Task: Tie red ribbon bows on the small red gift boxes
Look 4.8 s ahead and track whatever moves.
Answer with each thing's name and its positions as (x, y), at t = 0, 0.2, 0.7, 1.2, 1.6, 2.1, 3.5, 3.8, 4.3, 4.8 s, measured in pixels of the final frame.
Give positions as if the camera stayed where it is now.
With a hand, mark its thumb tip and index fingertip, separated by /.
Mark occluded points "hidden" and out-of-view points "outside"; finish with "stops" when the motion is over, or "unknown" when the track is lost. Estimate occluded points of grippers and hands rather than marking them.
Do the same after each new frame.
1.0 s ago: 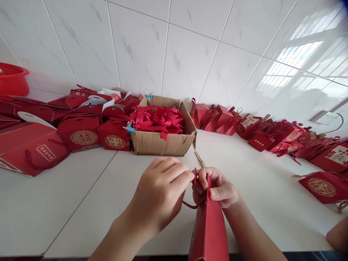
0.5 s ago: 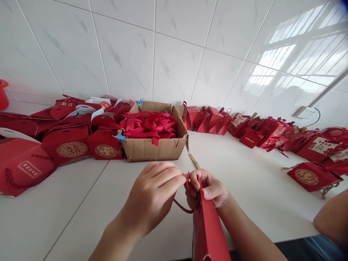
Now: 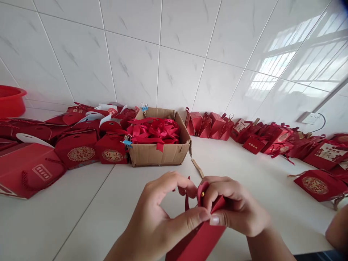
small red gift box: (197, 233) (189, 221) (186, 222) (187, 184) (172, 178) (169, 181) (184, 206) (199, 188) (192, 208) (182, 221)
red ribbon handle strap: (187, 199) (176, 185) (168, 194) (160, 200) (145, 193) (170, 207) (141, 182) (154, 169) (140, 181) (156, 210)
left hand: (205, 210)/(198, 201) (204, 216)/(197, 205) (165, 184)/(169, 186) (170, 199)/(190, 205) (158, 188)/(178, 200) (157, 190)/(177, 199) (164, 165)/(158, 171) (171, 175)/(165, 171) (131, 169)/(114, 157) (167, 200)/(170, 194)
right hand: (210, 225)/(208, 222) (202, 223)/(196, 228) (201, 211)/(196, 214) (199, 179)/(193, 176) (192, 190)/(180, 191) (192, 193)/(182, 195) (171, 178)/(184, 170) (190, 158)/(203, 156) (187, 192)/(197, 183) (192, 230)/(209, 222)

